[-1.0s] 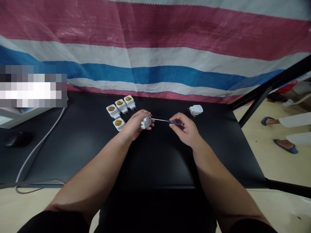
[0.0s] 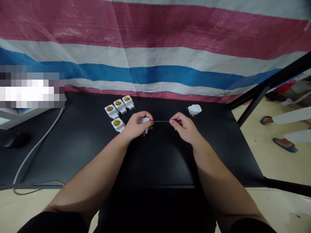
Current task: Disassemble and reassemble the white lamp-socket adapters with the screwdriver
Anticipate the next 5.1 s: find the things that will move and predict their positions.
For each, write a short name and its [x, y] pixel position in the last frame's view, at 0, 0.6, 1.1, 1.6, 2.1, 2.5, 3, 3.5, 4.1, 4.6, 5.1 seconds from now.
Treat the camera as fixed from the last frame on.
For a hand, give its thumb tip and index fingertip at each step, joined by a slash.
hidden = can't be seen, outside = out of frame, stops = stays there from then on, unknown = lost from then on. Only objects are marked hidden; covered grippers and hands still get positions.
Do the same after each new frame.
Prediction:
white lamp-socket adapter: [146, 124] [145, 124] [144, 123] [143, 122] [144, 122] [144, 122] [144, 122] [145, 123] [146, 116] [152, 127] [136, 108]
left hand: [155, 123]/[152, 121] [154, 124]/[152, 122] [153, 122]/[152, 120] [153, 121]/[150, 118] [152, 121]/[151, 119] [153, 122]/[151, 119] [153, 123]/[151, 120] [152, 124]/[152, 122] [146, 118]/[146, 109] [157, 133]/[152, 121] [142, 109]/[135, 104]
right hand: [169, 120]/[171, 124] [169, 119]/[169, 125] [168, 121]/[168, 118] [167, 123]/[169, 118] [168, 121]/[169, 121] [167, 121]/[170, 123] [168, 119]/[169, 125] [166, 121]/[172, 126] [173, 116]/[176, 117] [171, 118]/[174, 118] [169, 120]/[172, 120]

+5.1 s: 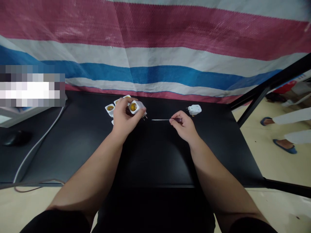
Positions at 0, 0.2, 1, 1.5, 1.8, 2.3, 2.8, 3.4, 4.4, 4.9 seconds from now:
white lamp-socket adapter: [137, 107] [130, 111] [130, 114] [129, 115] stops
screwdriver with blue and red handle: [168, 120] [164, 124] [163, 128] stops
white lamp-socket adapter: [195, 110] [195, 110] [193, 110] [186, 109] [162, 124] [161, 121] [160, 127] [159, 120] [155, 119] [155, 123]
white adapter back cover: hidden hidden hidden hidden hidden hidden hidden hidden [165, 120] [174, 117]
left hand: [142, 108]/[135, 103] [136, 113]/[130, 109] [138, 113]/[135, 108] [143, 113]/[144, 113] [158, 131]/[164, 120] [159, 130]/[161, 119] [165, 136]/[164, 122] [160, 128]/[161, 117] [159, 126]/[158, 115] [158, 127]/[155, 117]
right hand: [169, 120]/[172, 120] [165, 126]/[167, 125] [189, 112]/[192, 103] [183, 112]/[185, 105] [158, 128]/[164, 122] [162, 125]/[164, 114] [157, 131]/[168, 128] [160, 131]/[161, 117] [161, 129]/[163, 118] [169, 122]/[175, 114]

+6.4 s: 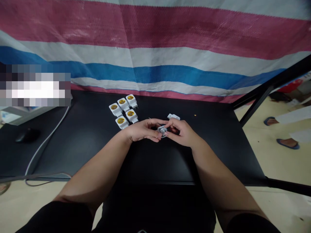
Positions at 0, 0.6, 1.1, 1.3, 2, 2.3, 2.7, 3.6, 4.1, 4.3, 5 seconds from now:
white lamp-socket adapter: [162, 131] [160, 122] [160, 121] stops
small brass piece: [195, 115] [195, 115] [195, 115] [195, 116] [194, 117] [183, 120] [170, 128] [164, 122] [171, 125] [169, 128] [169, 127]
left hand: [163, 137]/[169, 125] [161, 129]/[161, 117] [162, 127]/[161, 115] [160, 125]/[159, 114] [159, 123]/[160, 112] [159, 123]/[160, 113] [159, 123]/[160, 114] [163, 127]/[163, 117] [162, 125]/[161, 114] stops
right hand: [164, 134]/[165, 130] [164, 130]/[168, 130] [166, 124]/[172, 124] [188, 113]/[189, 111] [195, 118]/[192, 117] [186, 122]/[183, 122] [171, 129]/[172, 129] [167, 123]/[165, 123] [173, 125]/[172, 126] [178, 128]/[177, 129] [170, 128]/[169, 128]

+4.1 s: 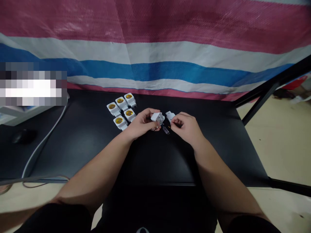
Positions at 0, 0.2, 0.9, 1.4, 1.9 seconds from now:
right hand: [173, 124]/[172, 125] [178, 128]/[177, 128] [170, 127]/[169, 127] [169, 121]/[169, 121] [168, 122]/[167, 123]

